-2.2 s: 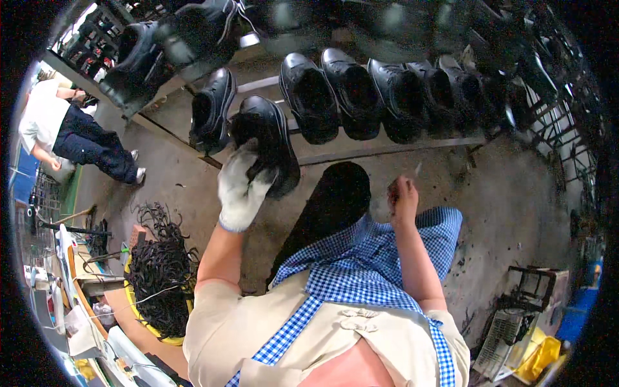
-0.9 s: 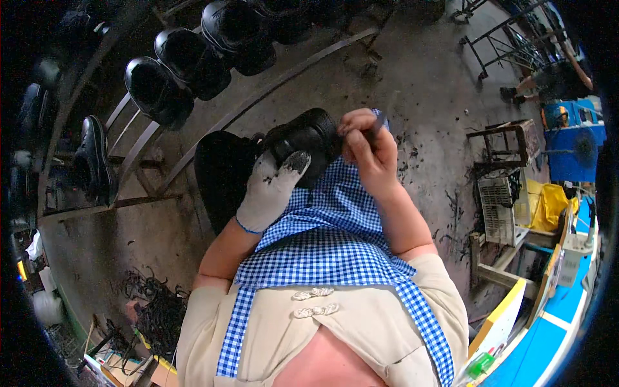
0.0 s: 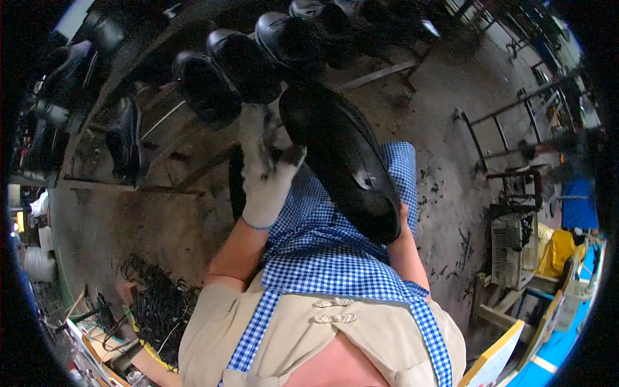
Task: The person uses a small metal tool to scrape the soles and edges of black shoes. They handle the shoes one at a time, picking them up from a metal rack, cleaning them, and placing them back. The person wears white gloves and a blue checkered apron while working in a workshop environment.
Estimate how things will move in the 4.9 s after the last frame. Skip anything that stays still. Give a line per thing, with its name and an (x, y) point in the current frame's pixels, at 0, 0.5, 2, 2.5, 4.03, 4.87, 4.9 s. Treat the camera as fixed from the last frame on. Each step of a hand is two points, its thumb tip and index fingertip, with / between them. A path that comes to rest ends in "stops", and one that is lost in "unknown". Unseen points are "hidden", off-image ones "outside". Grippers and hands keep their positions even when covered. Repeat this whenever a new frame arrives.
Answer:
black leather shoe: (340, 160) (316, 196) (314, 212) (312, 211) (217, 193) (210, 206) (212, 214)
small metal scraping tool: (405, 169) (400, 175) (353, 183) (349, 177) hidden hidden hidden
metal rack of black shoes: (222, 87) (222, 87) (222, 87) (222, 87) (256, 50) (276, 59) (273, 63)
left hand: (292, 159)/(292, 136) (334, 179)/(332, 135) (332, 195)/(333, 153) (328, 193)/(330, 153) (169, 151)/(188, 141) (172, 177)/(179, 162) (178, 186)/(181, 169)
right hand: (401, 202)/(367, 188) (385, 177)/(385, 164) (382, 205)/(366, 187) (378, 203)/(361, 183) (373, 51)/(363, 54) (351, 73)/(343, 78) (352, 75)/(344, 79)

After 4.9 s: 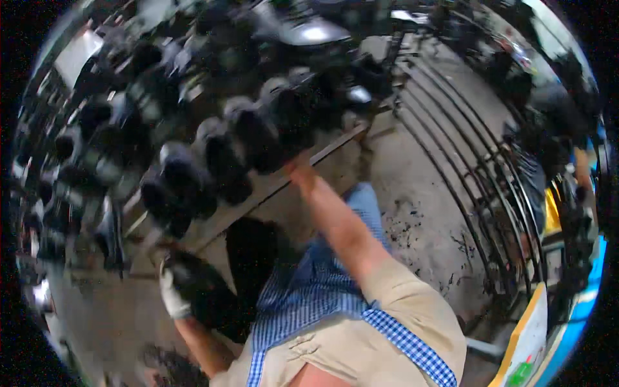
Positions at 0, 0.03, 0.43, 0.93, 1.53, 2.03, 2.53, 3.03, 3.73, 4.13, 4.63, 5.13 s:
black leather shoe: (205, 290) (208, 296) (229, 295) (197, 292) (214, 270) (204, 268) (135, 244) (134, 228) stops
black leather shoe: (111, 235) (111, 235) (111, 235) (111, 235) (111, 235) (111, 235) (111, 235) (114, 236) (205, 289) (232, 275) (233, 273) (221, 264)
small metal scraping tool: hidden hidden (297, 199) hidden hidden (254, 253) (255, 259) (255, 264) (228, 277) (243, 272) (255, 247) hidden
metal rack of black shoes: (227, 150) (226, 154) (195, 193) stops
left hand: (168, 271)/(170, 257) (174, 277)/(173, 263) (221, 282)/(211, 273) (147, 294)/(150, 274) (155, 291)/(158, 278) (162, 295)/(158, 278) (141, 266)/(131, 246) (114, 258)/(99, 252) (188, 315)/(180, 305) (229, 309)/(220, 288) (229, 300)/(220, 284) (224, 290)/(214, 274)
right hand: (294, 142)/(288, 149) (295, 144)/(289, 150) (295, 210)/(289, 215) (274, 284)/(248, 253) (271, 252)/(264, 248) (247, 291)/(234, 255) (235, 307)/(212, 276) (249, 285)/(240, 275) (234, 301)/(214, 273) (235, 285)/(213, 266) (233, 267)/(234, 259) (237, 314)/(233, 310)

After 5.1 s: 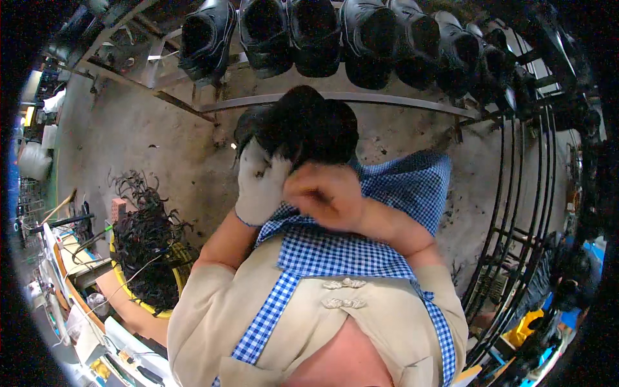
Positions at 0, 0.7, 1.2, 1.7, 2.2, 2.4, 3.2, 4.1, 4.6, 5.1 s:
black leather shoe: (288, 128) (263, 125) (253, 136) (283, 176) (298, 193) (299, 194) (306, 192) (311, 190) (316, 188) (310, 194)
small metal scraping tool: hidden hidden hidden (339, 188) (348, 209) (346, 208) (352, 209) (362, 208) (390, 177) (348, 208)
left hand: (284, 158)/(287, 133) (304, 209)/(308, 183) (220, 120)/(200, 94) (297, 170)/(301, 123) (330, 184)/(347, 143) (331, 187)/(347, 146) (342, 190)/(353, 153) (342, 189)/(356, 154) (341, 188)/(354, 148) (345, 192)/(359, 155)
right hand: (288, 196)/(289, 190) (325, 147)/(305, 137) (332, 153)/(326, 148) (349, 165)/(332, 147) (376, 192)/(375, 180) (367, 183)/(362, 165) (372, 190)/(369, 171) (373, 194)/(375, 174) (375, 186)/(378, 168) (380, 197)/(383, 182)

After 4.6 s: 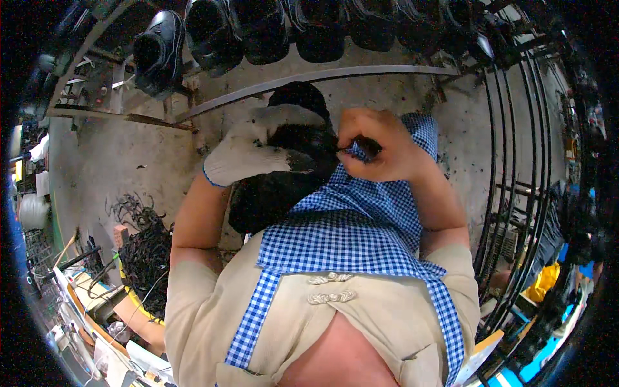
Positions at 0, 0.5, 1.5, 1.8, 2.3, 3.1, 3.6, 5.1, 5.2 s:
black leather shoe: (159, 54) (159, 54) (159, 54) (159, 54) (159, 54) (159, 54) (159, 54) (112, 71) (101, 79)
black leather shoe: (285, 176) (282, 183) (288, 176) (261, 141) (217, 125) (107, 90) (122, 84) (94, 79) (84, 90)
small metal scraping tool: (358, 150) (319, 190) (356, 167) (347, 134) (336, 132) (321, 128) (412, 129) hidden hidden
metal rack of black shoes: (266, 34) (266, 34) (266, 34) (266, 34) (266, 34) (266, 34) (266, 34) (260, 7) (235, 8)
left hand: (307, 171)/(314, 126) (313, 175)/(324, 133) (311, 164)/(318, 124) (257, 125)/(246, 83) (149, 156)/(153, 126) (99, 108)/(92, 100) (198, 110)/(208, 104) (157, 75)/(160, 67) (154, 77)/(156, 69)
right hand: (344, 162)/(343, 142) (353, 172)/(351, 156) (345, 176)/(345, 158) (322, 159)/(329, 149) (278, 151)/(270, 148) (305, 155)/(298, 146) (421, 109)/(412, 115) (514, 96)/(510, 93) (512, 93)/(508, 94)

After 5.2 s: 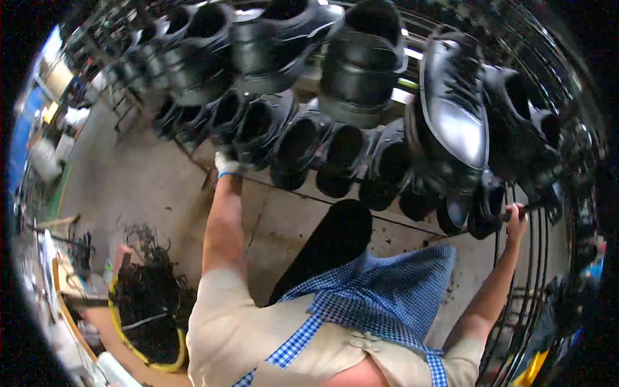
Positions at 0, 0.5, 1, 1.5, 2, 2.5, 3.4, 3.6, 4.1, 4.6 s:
black leather shoe: (192, 122) (162, 135) (98, 167) hidden hidden hidden hidden hidden hidden hidden
black leather shoe: (168, 118) (140, 142) (88, 169) hidden hidden hidden hidden hidden hidden hidden
metal rack of black shoes: (324, 121) (273, 115) (179, 118) (138, 160) (93, 220) hidden hidden hidden hidden hidden
left hand: (226, 142)/(228, 135) (184, 154)/(195, 143) (234, 224)/(241, 223) (254, 213)/(236, 211) (202, 274)/(206, 287) (258, 264)/(255, 266) (356, 196)/(351, 197) (389, 186)/(385, 191) (381, 214)/(375, 214) (417, 250)/(410, 248)
right hand: (515, 205)/(511, 207) (479, 156)/(476, 161) (350, 115)/(359, 118) (204, 223)/(205, 200) (371, 225)/(369, 215) (460, 266)/(459, 265) (448, 344)/(448, 344) (424, 361)/(422, 360) (391, 320)/(388, 320) (384, 356)/(382, 358)

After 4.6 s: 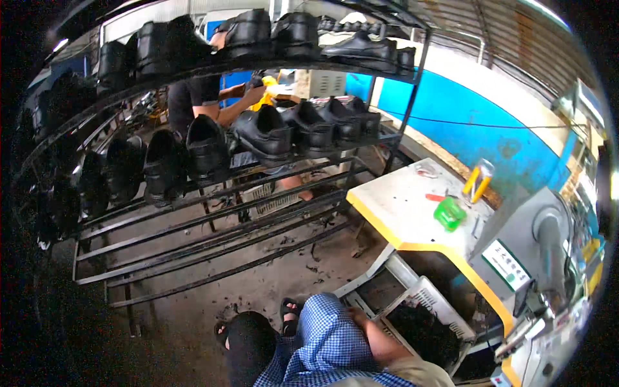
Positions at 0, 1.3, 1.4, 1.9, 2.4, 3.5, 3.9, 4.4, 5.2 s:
black leather shoe: (60, 208) (40, 227) (42, 223) (142, 347) (232, 308) (221, 320) (231, 303) (243, 332) (259, 366)
small metal scraping tool: hidden hidden hidden hidden (241, 299) (266, 265) hidden hidden (262, 354)
left hand: (234, 356)/(236, 361) (34, 240)/(27, 228) (36, 242)/(30, 235) (105, 338)/(108, 334) (196, 322)/(203, 306) (224, 339)/(219, 321) (274, 364)/(270, 352) (201, 329)/(182, 306) (255, 350)/(245, 323)
right hand: (342, 313)/(343, 309) (250, 320)/(252, 317) (244, 321)/(246, 318) (230, 340)/(222, 331) (233, 320)/(227, 294) (253, 286)/(250, 283) (268, 325)/(254, 328) (263, 319)/(260, 314) (268, 333)/(269, 327)

